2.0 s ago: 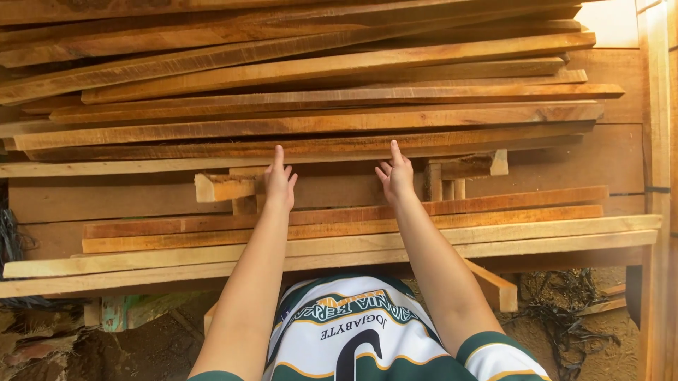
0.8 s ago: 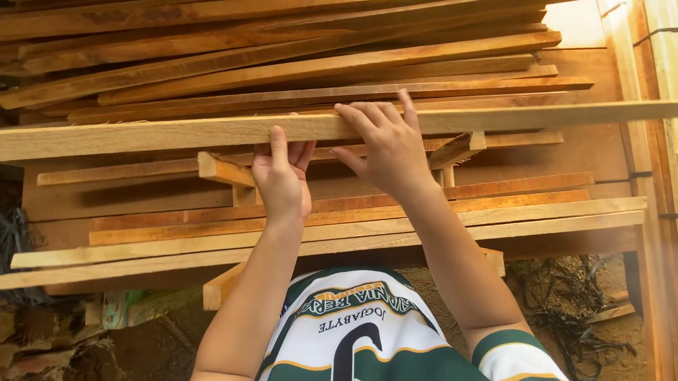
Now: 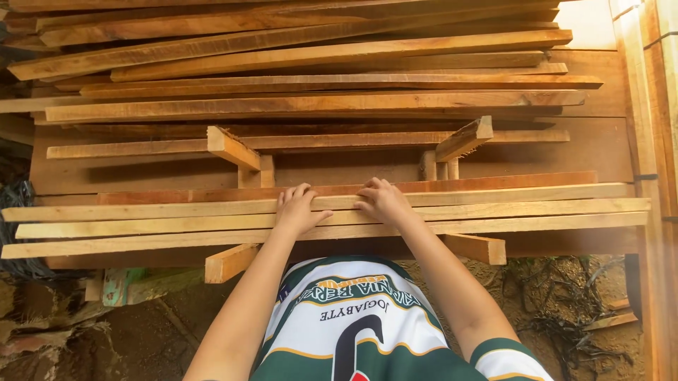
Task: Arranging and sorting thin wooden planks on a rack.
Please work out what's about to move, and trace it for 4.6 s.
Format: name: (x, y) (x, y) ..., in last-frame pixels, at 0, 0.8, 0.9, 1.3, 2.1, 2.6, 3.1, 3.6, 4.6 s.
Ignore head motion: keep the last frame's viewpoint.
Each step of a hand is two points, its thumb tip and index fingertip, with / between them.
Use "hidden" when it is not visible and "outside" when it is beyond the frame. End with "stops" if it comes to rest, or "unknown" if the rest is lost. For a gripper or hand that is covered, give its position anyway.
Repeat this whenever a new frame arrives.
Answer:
left hand: (329, 213)/(316, 195) (326, 220)/(316, 197) (326, 221)/(316, 198) (325, 219)/(319, 203) (329, 225)/(321, 198) (320, 242)/(322, 197) (321, 242)/(322, 198) (339, 219)/(325, 203) (336, 213)/(326, 197)
right hand: (357, 206)/(361, 195) (358, 207)/(362, 196) (358, 207)/(362, 196) (353, 212)/(354, 195) (346, 211)/(350, 196) (349, 244)/(350, 195) (342, 232)/(348, 194) (349, 198)/(364, 182) (341, 195)/(362, 185)

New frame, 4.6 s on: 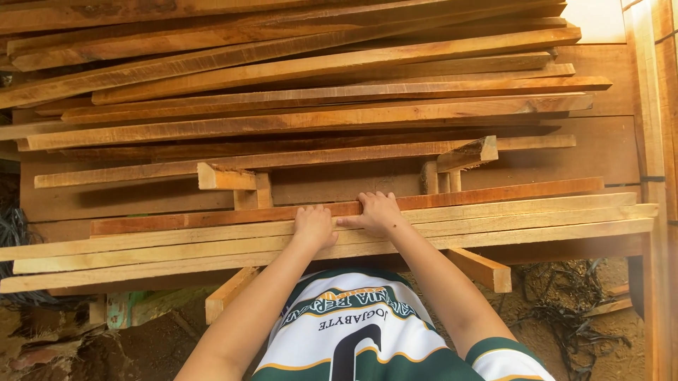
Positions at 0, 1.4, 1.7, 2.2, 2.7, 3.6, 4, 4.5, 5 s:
orange plank with dark knots: hidden (334, 48) (339, 193) (338, 210) (336, 216) (336, 214) (339, 208) stops
left hand: (334, 235)/(323, 217) (295, 60)/(280, 39) (309, 212)/(305, 192) (322, 220)/(318, 203) (326, 235)/(316, 210) (322, 233)/(314, 209) (324, 230)/(313, 205) (322, 226)/(310, 207) (326, 233)/(313, 206)
right hand: (338, 221)/(360, 206) (346, 62)/(365, 38) (369, 206)/(378, 185) (358, 220)/(361, 201) (356, 221)/(361, 208) (348, 223)/(353, 207) (345, 217)/(350, 200) (346, 209)/(351, 202) (347, 215)/(353, 204)

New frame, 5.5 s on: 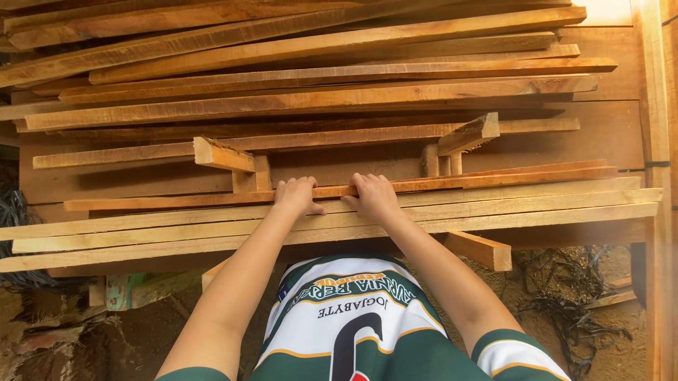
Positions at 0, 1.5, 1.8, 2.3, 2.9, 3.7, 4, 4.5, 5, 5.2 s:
brown and orange plank: (339, 75) (339, 75) (339, 75) (339, 75) (339, 75) (339, 75) (339, 75) (339, 75) (334, 92) (338, 101)
golden rough-sawn plank: (312, 101) (312, 101) (312, 101) (312, 101) (312, 101) (312, 101) (312, 101) (303, 122) (303, 129) (303, 129)
left hand: (325, 213)/(314, 188) (333, 248)/(312, 187) (329, 245)/(320, 194) (335, 219)/(317, 186) (325, 227)/(316, 194) (325, 223)/(317, 193) (306, 128)/(300, 110) (305, 113)/(292, 107) (302, 105)/(287, 77) (306, 116)/(292, 98)
right hand: (346, 198)/(355, 187) (328, 192)/(349, 193) (323, 193)/(358, 191) (327, 195)/(358, 193) (339, 223)/(353, 192) (336, 194)/(347, 184) (362, 130)/(369, 113) (365, 121)/(377, 103) (371, 100)/(376, 74) (364, 113)/(373, 87)

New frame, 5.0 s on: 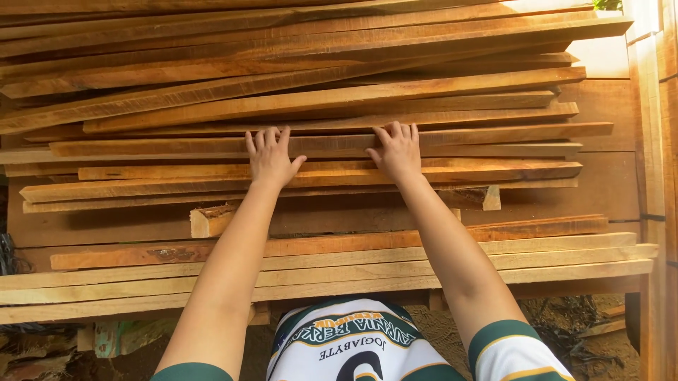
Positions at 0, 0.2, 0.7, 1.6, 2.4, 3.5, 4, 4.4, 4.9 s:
brown and orange plank: (334, 144) (338, 155) (338, 165) (326, 251) (340, 295) (335, 290) (328, 291) (338, 290) (334, 296)
left hand: (301, 158)/(286, 129) (305, 170)/(291, 151) (304, 183)/(292, 161) (297, 269)/(291, 253) (305, 310)/(303, 289) (328, 274)/(310, 246) (322, 273)/(312, 247) (323, 272)/(312, 246) (318, 276)/(310, 248)
right hand: (371, 153)/(376, 129) (364, 169)/(374, 145) (363, 179)/(374, 158) (372, 255)/(376, 243) (360, 310)/(364, 293) (357, 259)/(374, 241) (354, 263)/(368, 242) (354, 272)/(367, 276) (354, 310)/(361, 290)

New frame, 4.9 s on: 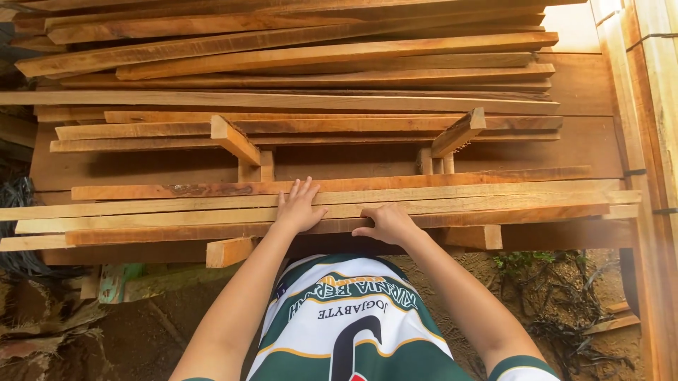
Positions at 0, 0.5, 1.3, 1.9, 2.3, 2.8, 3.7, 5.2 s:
long pale wooden plank: (281, 101) (281, 101) (281, 101) (281, 101) (281, 101) (302, 108) (323, 158) (323, 217)
left hand: (323, 211)/(316, 188) (324, 213)/(317, 189) (327, 237)/(324, 219) (322, 185)/(311, 179) (315, 121)/(311, 111) (307, 114)/(300, 107) (344, 169)/(336, 157) (328, 232)/(326, 211)
right hand: (357, 234)/(365, 221) (354, 236)/(355, 217) (348, 231)/(354, 218) (356, 178)/(368, 177) (352, 119)/(360, 108) (348, 113)/(360, 103) (375, 169)/(385, 158) (355, 223)/(370, 210)

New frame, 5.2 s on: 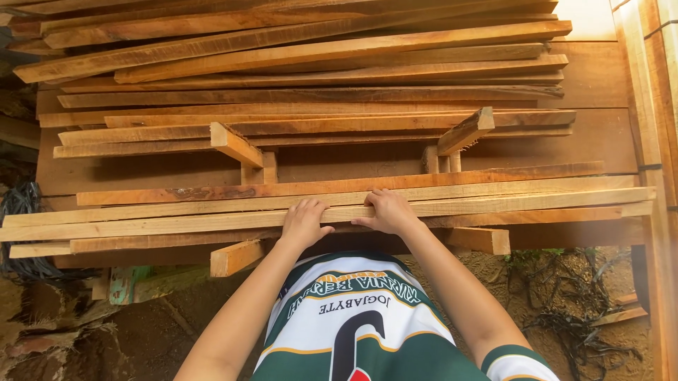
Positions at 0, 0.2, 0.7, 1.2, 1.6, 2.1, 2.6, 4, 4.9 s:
golden rough-sawn plank: (318, 126) (318, 126) (318, 126) (318, 126) (318, 126) (318, 126) (318, 126) (319, 117) (322, 169)
left hand: (328, 230)/(326, 209) (328, 230)/(324, 209) (326, 231)/(322, 208) (326, 239)/(322, 209) (325, 238)/(322, 208) (325, 239)/(322, 211) (325, 235)/(322, 208) (307, 122)/(308, 104) (332, 174)/(317, 164)
right hand: (355, 222)/(370, 208) (359, 222)/(372, 208) (354, 220)/(359, 206) (352, 235)/(357, 205) (351, 233)/(357, 205) (348, 198)/(361, 174) (340, 190)/(354, 179) (363, 118)/(366, 97) (360, 174)/(369, 163)

